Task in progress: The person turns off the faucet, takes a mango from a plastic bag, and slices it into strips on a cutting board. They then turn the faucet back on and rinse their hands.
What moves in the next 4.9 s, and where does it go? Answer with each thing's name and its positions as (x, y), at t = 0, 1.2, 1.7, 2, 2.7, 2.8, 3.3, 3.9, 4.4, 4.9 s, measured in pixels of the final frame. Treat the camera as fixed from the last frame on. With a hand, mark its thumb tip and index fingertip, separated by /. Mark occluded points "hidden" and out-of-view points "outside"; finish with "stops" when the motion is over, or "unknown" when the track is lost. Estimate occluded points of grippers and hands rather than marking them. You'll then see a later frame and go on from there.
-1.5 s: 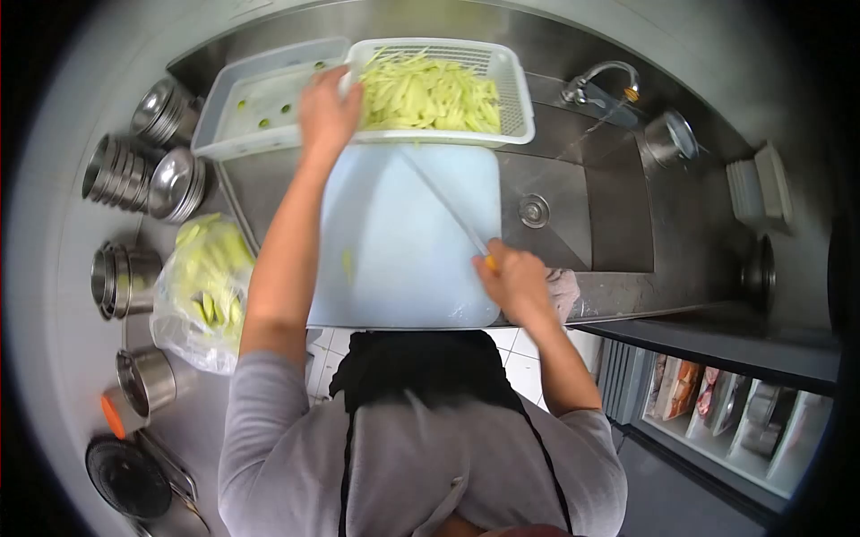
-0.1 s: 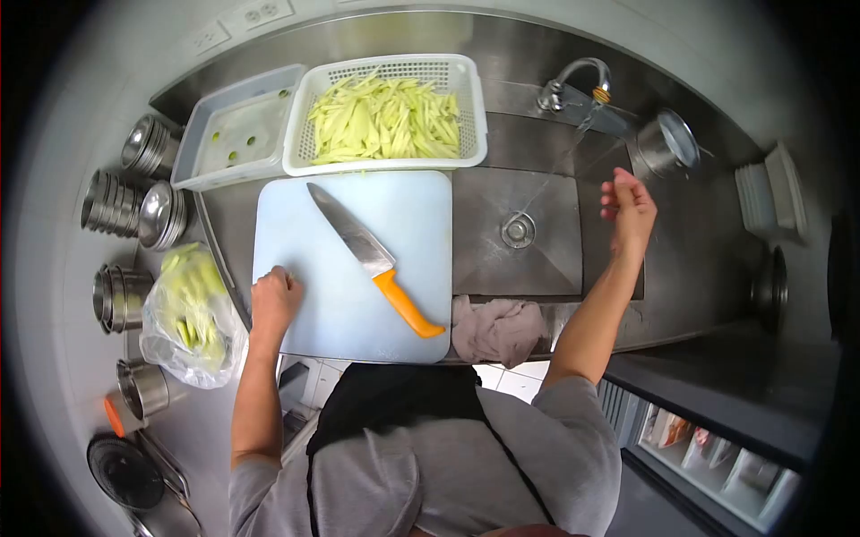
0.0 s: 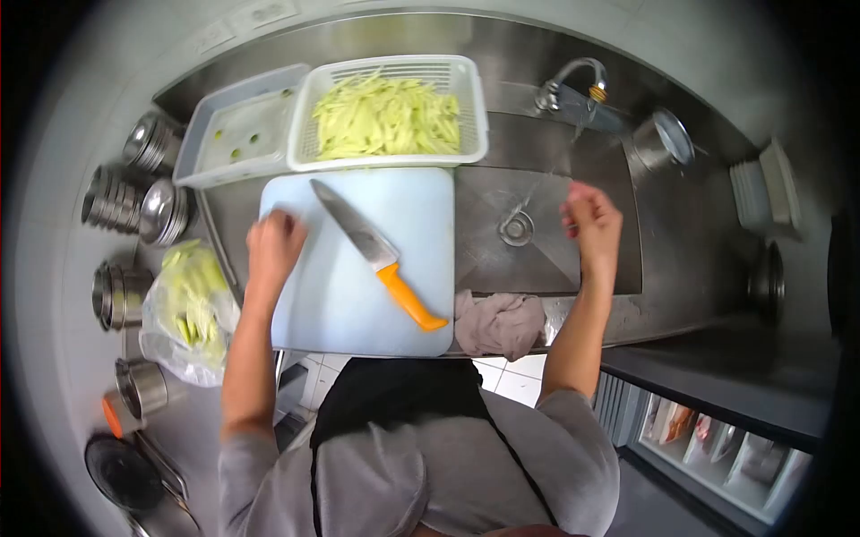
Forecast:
left hand: (298, 221)/(289, 227) (288, 300)/(276, 281) stops
right hand: (568, 194)/(566, 187) (573, 100)/(573, 107) (571, 101)/(576, 109) (572, 103)/(573, 112) (574, 104)/(573, 111) (574, 104)/(572, 111) (573, 107)/(571, 113) (554, 99)/(564, 103) (554, 97)/(555, 101) (563, 102)/(558, 103)

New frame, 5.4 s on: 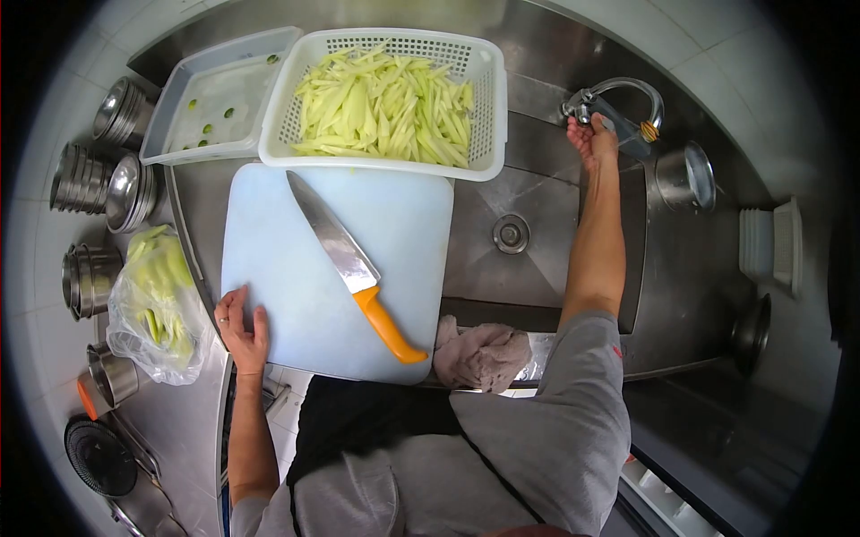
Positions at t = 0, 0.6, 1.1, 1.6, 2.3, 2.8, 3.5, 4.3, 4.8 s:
chef's knife with orange handle: (359, 274) (359, 274) (359, 274) (356, 267) (342, 300) (334, 332) (328, 341) (328, 347) (323, 347)
peeled green mango piece: hidden hidden hidden (144, 322) (267, 299) stops
left hand: (257, 310)/(243, 288) (257, 310)/(243, 290) (157, 333)/(152, 326) (145, 324)/(147, 322) (250, 296)/(254, 283) (270, 303)/(265, 289) (268, 305)/(264, 300) stops
right hand: (593, 112)/(585, 113) (607, 116)/(597, 117) (646, 171)/(631, 168) (374, 310)/(386, 285) (337, 334)/(345, 319) (336, 360)/(351, 349) (330, 370)/(344, 362) (332, 376)/(343, 365) (326, 373)/(341, 371)

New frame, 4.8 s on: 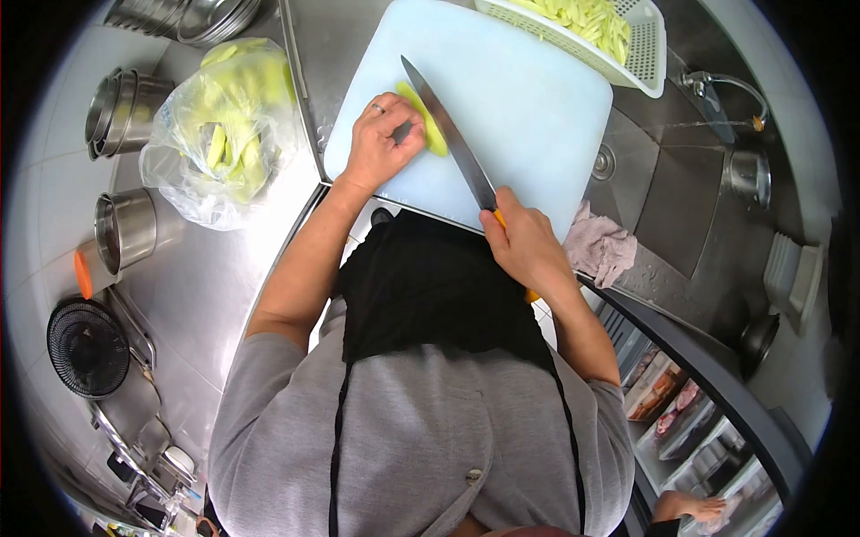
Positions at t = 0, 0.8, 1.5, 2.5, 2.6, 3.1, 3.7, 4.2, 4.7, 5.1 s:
chef's knife with orange handle: (480, 187) (446, 140) (510, 189) (484, 194) (484, 195) (480, 194) (469, 185) (468, 183) (453, 177) (463, 164)
peeled green mango piece: (425, 121) (422, 120) (436, 128) (434, 137) (433, 137) (432, 141) (433, 140) (425, 140) (420, 136) (414, 139)
left hand: (417, 126)/(417, 121) (417, 126)/(415, 122) (420, 125)/(433, 103) (421, 144)/(428, 129) (422, 142)/(428, 127) (421, 141)/(424, 131) (423, 140)/(421, 132) (411, 136)/(411, 131) (412, 134)/(406, 130) (401, 137)/(402, 132)
right hand: (487, 213)/(501, 215) (453, 164)/(470, 165) (512, 211)/(527, 218) (501, 215)/(515, 215) (502, 215)/(518, 216) (498, 214)/(511, 214) (487, 203)/(496, 203) (486, 201)/(500, 203) (478, 196)/(489, 197) (480, 182)/(495, 184)

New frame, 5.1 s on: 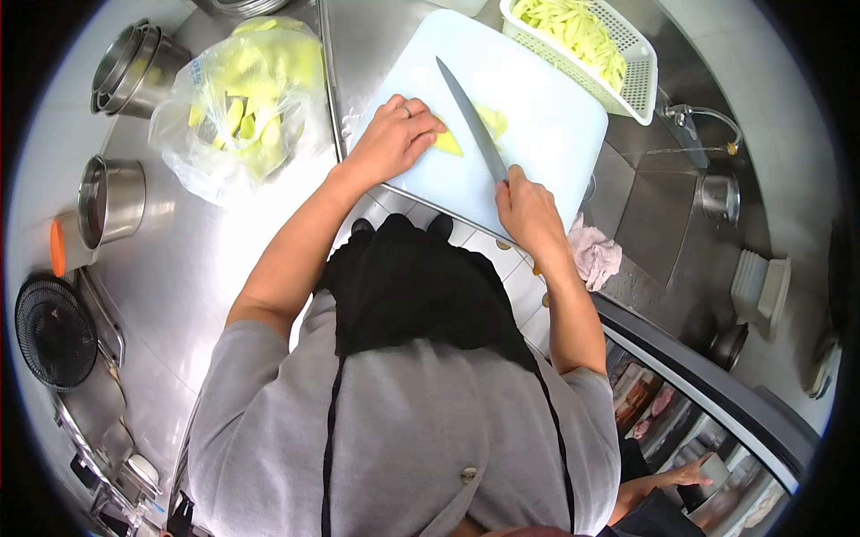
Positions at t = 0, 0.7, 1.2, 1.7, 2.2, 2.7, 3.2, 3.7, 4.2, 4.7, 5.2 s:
chef's knife with orange handle: (494, 164) (482, 171) (491, 169) (476, 167) (478, 171) (489, 170) (476, 167) (476, 176) (474, 178) (475, 184) (473, 191)
peeled green mango piece: (445, 138) (444, 136) (438, 135) (436, 137) (431, 138) (430, 139) (422, 137) (419, 136) (411, 134) (405, 135) (401, 140)
left hand: (433, 134)/(434, 130) (432, 133)/(431, 130) (424, 132)/(427, 125) (420, 128)/(422, 124) (415, 128)/(416, 126) (413, 130)/(414, 126) (407, 132)/(407, 129) (404, 131)/(404, 127) (398, 129)/(400, 124) (392, 133)/(394, 129) (386, 138)/(391, 135)
right hand: (500, 184)/(511, 187) (496, 194)/(505, 195) (502, 194)/(510, 191) (499, 192)/(501, 187) (504, 198)/(505, 196) (500, 193)/(512, 193) (500, 194)/(505, 194) (496, 199)/(504, 199) (495, 197)/(503, 198) (492, 205)/(502, 208) (490, 213)/(501, 214)

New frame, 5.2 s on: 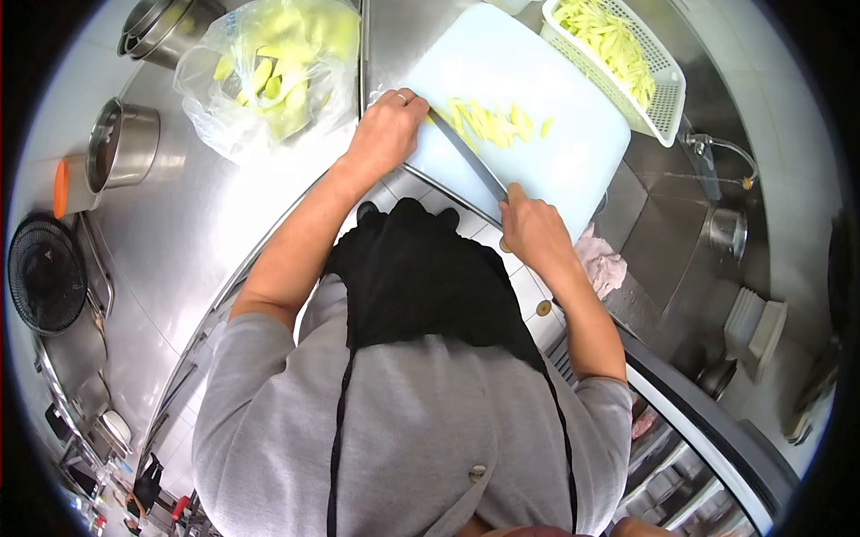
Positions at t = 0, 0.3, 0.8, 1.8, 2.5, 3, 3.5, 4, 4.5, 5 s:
chef's knife with orange handle: (492, 183) (489, 186) (540, 164) (575, 188) (589, 205) (519, 191) (589, 167) (658, 150) (616, 176) (623, 164)
peeled green mango piece: (430, 119) (429, 120) (532, 126) (532, 126) (505, 116) (519, 111) (588, 83) (614, 35) hidden hidden
left hand: (413, 118)/(419, 115) (410, 119)/(413, 117) (518, 177)/(533, 147) (564, 227)/(585, 185) (491, 123)/(479, 83) (524, 114)/(518, 89) (589, 78)/(600, 71) (616, 8)/(615, 1) (467, 115)/(462, 94) (505, 152)/(514, 126)
right hand: (506, 206)/(516, 209) (505, 208)/(514, 210) (565, 199)/(568, 195) (599, 219)/(602, 218) (587, 228)/(596, 233) (514, 209)/(521, 216) (584, 180)/(588, 201) (653, 157)/(652, 177) (613, 197)/(623, 204) (631, 188)/(639, 187)

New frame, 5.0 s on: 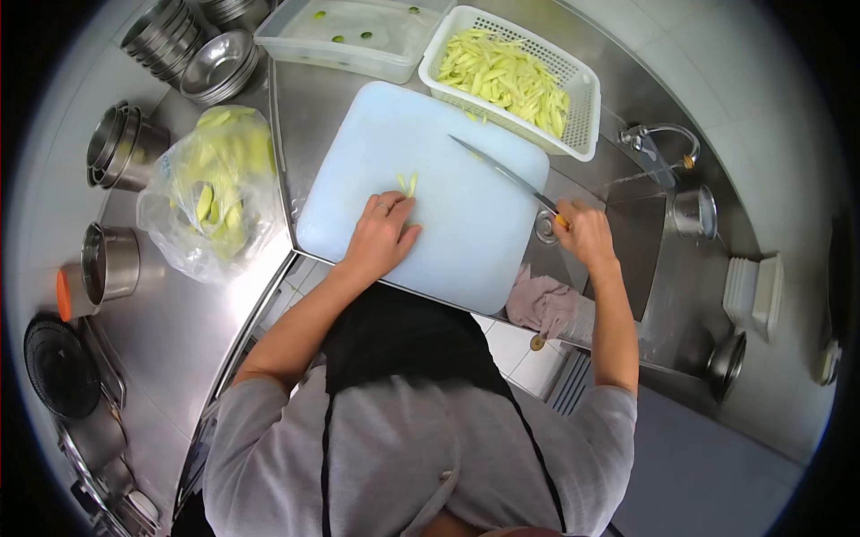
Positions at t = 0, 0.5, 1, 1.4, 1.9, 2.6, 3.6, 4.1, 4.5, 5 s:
chef's knife with orange handle: (542, 197) (534, 210) (518, 236) (472, 252) (447, 274) (428, 273) (510, 226) (458, 227) stops
left hand: (412, 228)/(412, 203) (394, 196)/(391, 180) (395, 176)/(406, 155) (369, 177)/(385, 153) (385, 191)/(399, 171) (381, 195)/(392, 176) (471, 63)/(455, 42) (530, 92)/(534, 73) (421, 181)/(419, 153) (395, 211)/(381, 186)
right hand: (556, 218)/(564, 214) (547, 229)/(559, 226) (518, 256)/(527, 270) (479, 278)/(494, 279) (450, 289)/(452, 306) (431, 281)/(434, 295) (522, 258)/(534, 260) (553, 223)/(557, 213) (613, 204)/(607, 203) (647, 139)/(642, 144)

